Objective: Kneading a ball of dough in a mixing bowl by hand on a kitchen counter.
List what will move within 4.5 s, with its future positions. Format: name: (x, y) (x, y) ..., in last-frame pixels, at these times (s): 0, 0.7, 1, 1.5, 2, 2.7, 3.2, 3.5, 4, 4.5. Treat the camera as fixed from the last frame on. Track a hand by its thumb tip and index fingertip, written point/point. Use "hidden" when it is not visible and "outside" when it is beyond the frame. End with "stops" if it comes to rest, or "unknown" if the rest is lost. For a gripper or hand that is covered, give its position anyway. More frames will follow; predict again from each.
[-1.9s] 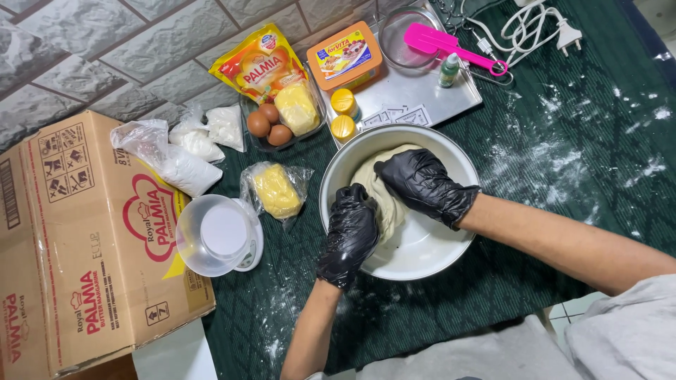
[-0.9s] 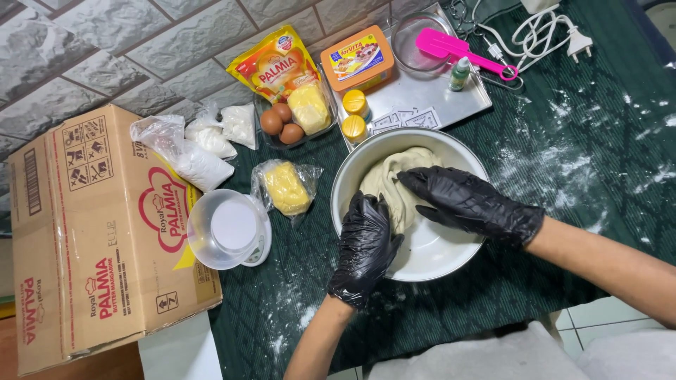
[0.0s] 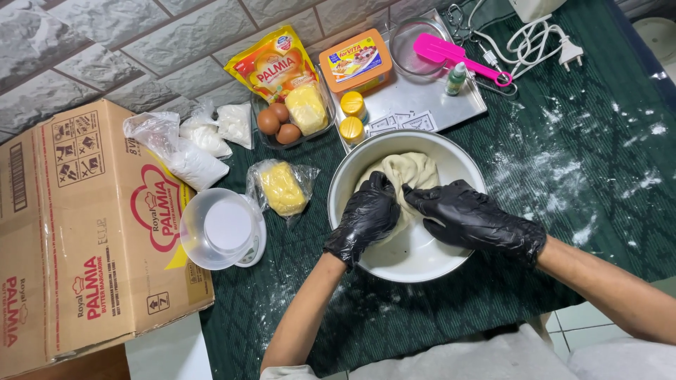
left hand: (399, 207)/(391, 185) (392, 231)/(383, 198) (396, 234)/(380, 194) (398, 230)/(382, 219) (398, 224)/(379, 197) (390, 241)/(381, 182) (388, 214)/(388, 183) (387, 205)/(392, 190) (382, 199)/(383, 189) (382, 198)/(378, 190)
right hand: (421, 226)/(400, 196) (385, 209)/(405, 180) (392, 195)/(401, 176) (390, 181)/(399, 176) (402, 202)/(404, 173) (401, 206)/(391, 165) (422, 185)/(412, 165) (419, 185)/(417, 183) (412, 197)/(407, 180) (405, 200)/(408, 180)

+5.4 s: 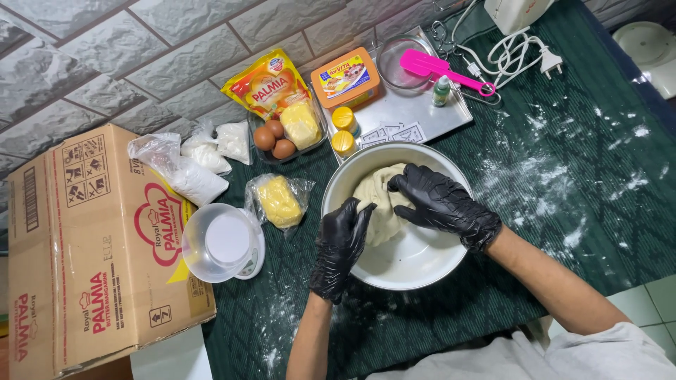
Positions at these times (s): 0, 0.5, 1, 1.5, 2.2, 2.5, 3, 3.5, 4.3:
pale ball of dough: (381, 204) (383, 208) (384, 205) (383, 205) (390, 210) (390, 213) (402, 217) (405, 210) (400, 219)
left hand: (371, 209)/(371, 214) (376, 218)/(367, 221) (383, 242)/(357, 206) (377, 236)/(365, 210) (374, 236)/(367, 214) (368, 227)/(363, 218) (392, 202)/(384, 195) (420, 180)/(405, 182) (373, 217)/(381, 199)
right hand: (387, 212)/(395, 185) (388, 216)/(385, 184) (404, 219)/(412, 169) (390, 207)/(393, 180) (411, 233)/(395, 213) (422, 247)/(404, 231) (417, 267)/(417, 251) (391, 262)/(389, 252) (435, 252)/(432, 245)

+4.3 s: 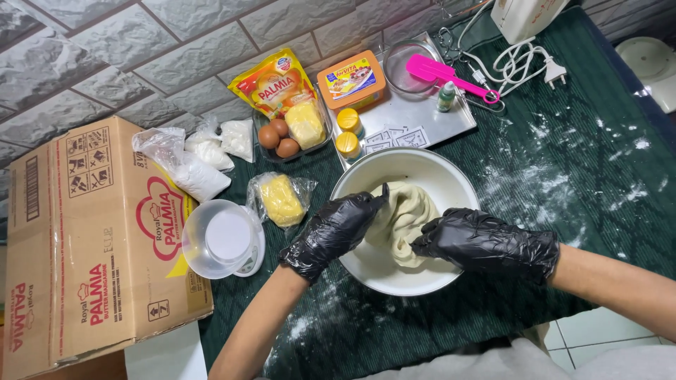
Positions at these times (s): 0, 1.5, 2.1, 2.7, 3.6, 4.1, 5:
left hand: (379, 219)/(387, 202) (393, 251)/(378, 191) (397, 256)/(364, 197) (380, 241)/(371, 198) (381, 218)/(380, 197) (384, 213)/(374, 204) (395, 235)/(377, 181)
right hand: (438, 257)/(435, 249) (416, 250)/(405, 194) (422, 236)/(400, 189) (427, 247)/(388, 176) (402, 215)/(393, 190) (398, 201)/(399, 176) (404, 220)/(391, 183)

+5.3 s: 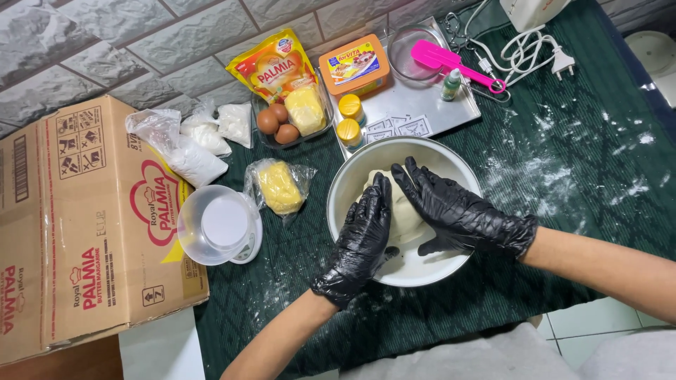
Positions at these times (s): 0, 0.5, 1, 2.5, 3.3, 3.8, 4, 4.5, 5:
left hand: (391, 232)/(385, 183) (395, 241)/(376, 171) (402, 222)/(375, 169) (401, 247)/(375, 185) (391, 222)/(378, 214) (351, 196)/(341, 201) (356, 205)/(343, 207) (390, 219)/(382, 206) (384, 228)/(381, 190)
right hand: (422, 257)/(395, 175) (405, 212)/(379, 156) (401, 212)/(384, 165) (415, 242)/(373, 167) (405, 170)/(421, 160) (402, 170)/(419, 166) (395, 175)/(412, 173) (384, 174)/(404, 181) (392, 173)/(406, 178)

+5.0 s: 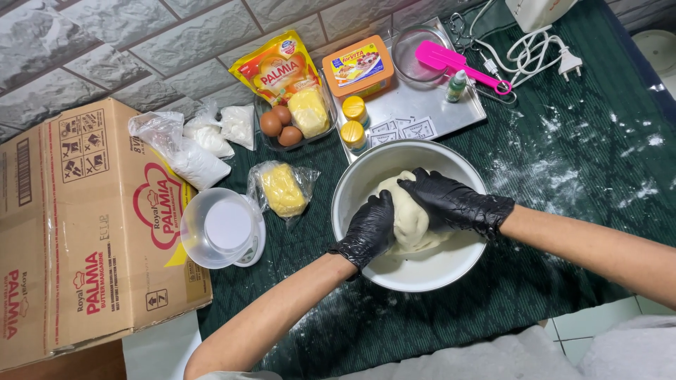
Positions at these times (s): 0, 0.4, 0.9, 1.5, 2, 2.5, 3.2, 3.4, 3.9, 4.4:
left hand: (386, 233)/(383, 195) (399, 229)/(390, 210) (394, 230)/(383, 231) (399, 232)/(388, 219) (398, 230)/(387, 223) (404, 226)/(390, 217) (406, 222)/(396, 204) (405, 223)/(395, 204) (391, 229)/(386, 205) (389, 242)/(386, 205)
right hand: (394, 177)/(409, 182) (401, 191)/(409, 185) (415, 208)/(418, 203) (415, 211)/(410, 198) (416, 206)/(408, 192) (405, 204)/(402, 193) (431, 212)/(423, 189) (420, 202)/(411, 188) (389, 187)/(404, 187) (395, 196)/(403, 189)

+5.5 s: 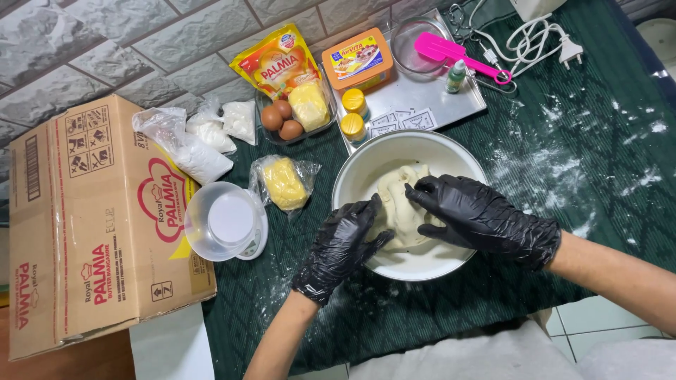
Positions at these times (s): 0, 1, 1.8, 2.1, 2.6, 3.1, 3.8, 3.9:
left hand: (387, 235)/(380, 197) (386, 198)/(389, 185) (410, 227)/(410, 200) (403, 232)/(393, 228) (404, 246)/(406, 192) (402, 212)/(391, 188) (390, 210)/(386, 191) (391, 215)/(388, 190)
right hand: (419, 228)/(409, 199) (435, 181)/(426, 172) (415, 205)/(423, 181) (398, 199)/(405, 176) (404, 206)/(407, 183) (420, 216)/(414, 194) (410, 236)/(421, 232) (400, 239)/(415, 234)

